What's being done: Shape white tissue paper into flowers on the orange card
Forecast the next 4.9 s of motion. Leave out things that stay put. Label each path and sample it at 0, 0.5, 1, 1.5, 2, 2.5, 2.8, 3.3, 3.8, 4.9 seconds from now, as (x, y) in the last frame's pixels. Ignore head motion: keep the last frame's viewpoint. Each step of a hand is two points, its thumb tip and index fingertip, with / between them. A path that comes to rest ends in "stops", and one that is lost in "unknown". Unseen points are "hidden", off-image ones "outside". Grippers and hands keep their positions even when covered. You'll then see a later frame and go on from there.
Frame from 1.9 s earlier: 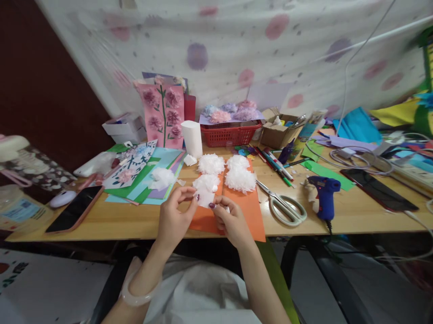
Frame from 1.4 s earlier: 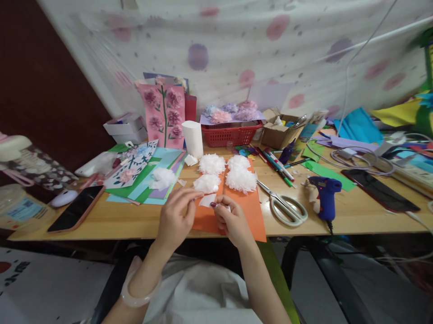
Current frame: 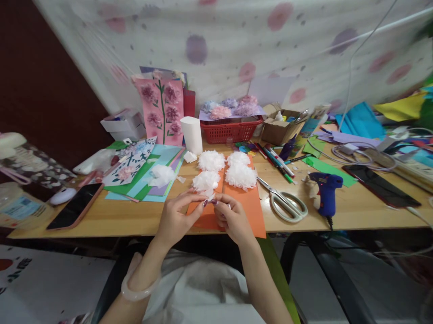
white tissue square: (208, 196) (207, 197) (208, 197) (209, 197) (208, 197) (208, 197) (207, 197) (207, 198) (206, 197) (197, 196)
left hand: (201, 202)/(208, 201) (202, 203)/(201, 206) (203, 201)/(205, 204) (203, 202)/(203, 205) (201, 202)/(208, 202) (203, 204)/(209, 202) (202, 204)/(204, 205) (202, 204)/(202, 208) (199, 202)/(203, 201) (181, 190)/(186, 189)

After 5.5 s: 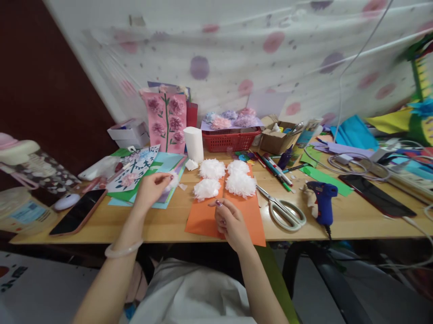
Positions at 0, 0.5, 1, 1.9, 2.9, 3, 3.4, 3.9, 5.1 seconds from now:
left hand: (171, 178)/(174, 178) (203, 196)/(205, 193) (228, 216)/(232, 215) (220, 218)/(223, 219) (209, 202)/(199, 206) (210, 204)/(200, 206) (213, 206)/(207, 201) (213, 203)/(208, 200) (204, 214)/(210, 209)

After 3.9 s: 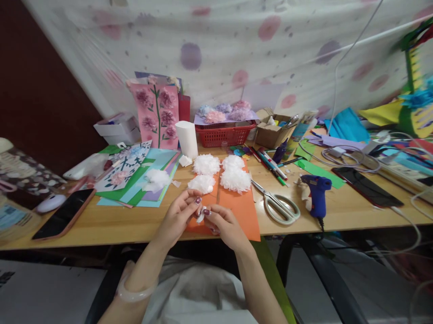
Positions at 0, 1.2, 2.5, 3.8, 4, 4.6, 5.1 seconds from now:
white tissue square: (201, 214) (202, 208) (200, 206) (191, 204) (192, 204) (198, 204) (198, 204)
left hand: (205, 200)/(202, 197) (197, 212)/(203, 207) (192, 209)/(200, 204) (180, 199)/(175, 201) (173, 197)/(178, 200) (195, 208)/(199, 202) (186, 199)/(190, 195)
right hand: (203, 210)/(202, 222) (204, 207)/(197, 217) (203, 208)/(198, 217) (201, 210)/(198, 217) (201, 209)/(198, 217) (206, 204)/(203, 215) (205, 205)/(204, 213)

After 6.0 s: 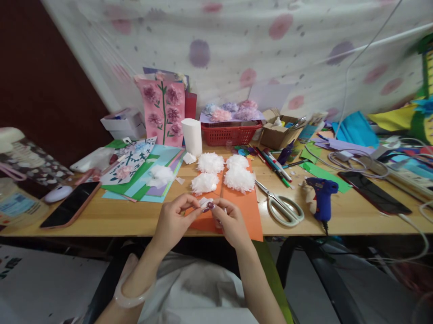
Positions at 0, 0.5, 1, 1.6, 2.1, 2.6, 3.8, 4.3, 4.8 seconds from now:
white tissue square: (205, 203) (205, 202) (196, 199) (199, 200) (160, 170) hidden hidden hidden hidden
white tissue square: hidden hidden hidden hidden hidden hidden (215, 194) (212, 198) (206, 198)
left hand: (201, 208)/(198, 210) (203, 207)/(203, 200) (187, 188)/(184, 186) (197, 194)/(192, 188) (167, 169)/(164, 164) (224, 211)/(230, 212) (209, 188)/(209, 193) (209, 199)/(204, 199) (211, 206)/(202, 206)
right hand: (209, 203)/(204, 209) (207, 204)/(203, 210) (204, 207)/(204, 212) (205, 204)/(202, 208) (221, 194)/(222, 194) (234, 187)/(222, 191) (216, 197)/(218, 202) (213, 198)/(215, 199) (212, 198)/(209, 199)

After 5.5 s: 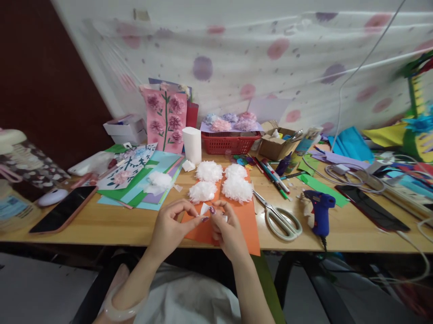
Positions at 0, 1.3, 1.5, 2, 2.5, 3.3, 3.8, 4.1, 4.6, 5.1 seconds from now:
white tissue square: (205, 210) (203, 216) (197, 217) (201, 209) (206, 215) (204, 216) (196, 212) (197, 214) (208, 210) (207, 210)
left hand: (203, 214)/(196, 220) (199, 216)/(195, 222) (196, 219)/(197, 215) (193, 210)/(193, 212) (203, 217)/(201, 221) (199, 215)/(202, 216) (187, 201)/(185, 198) (176, 200)/(182, 202) (200, 221)/(210, 213) (200, 220)/(210, 215)
right hand: (212, 207)/(214, 209) (208, 211)/(209, 221) (220, 203)/(218, 212) (209, 208)/(212, 223) (209, 216)/(209, 230) (206, 218)/(203, 228) (204, 222)/(205, 233) (204, 221)/(204, 233) (211, 217)/(207, 225) (210, 219)/(209, 225)

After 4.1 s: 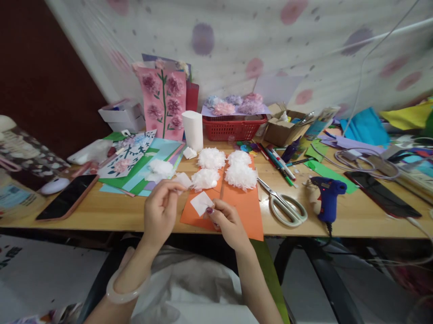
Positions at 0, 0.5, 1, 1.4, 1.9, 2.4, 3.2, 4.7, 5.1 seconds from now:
white tissue square: (200, 202) (211, 198) (210, 197) (210, 198) (207, 199) (206, 199) (202, 198) (210, 199) (209, 198)
left hand: (177, 188)/(183, 189) (203, 209)/(213, 201) (203, 207)/(213, 202) (203, 206)/(212, 202) (203, 205)/(206, 194) (202, 203)/(204, 193) (182, 191)/(185, 190) (205, 210)/(215, 203) (205, 209)/(216, 203)
right hand: (208, 209)/(207, 220) (214, 204)/(210, 212) (213, 206)/(213, 213) (212, 206)/(211, 212) (213, 206)/(212, 212) (213, 205)/(213, 215) (213, 208)/(214, 216) (218, 204)/(219, 211) (220, 198)/(216, 211)

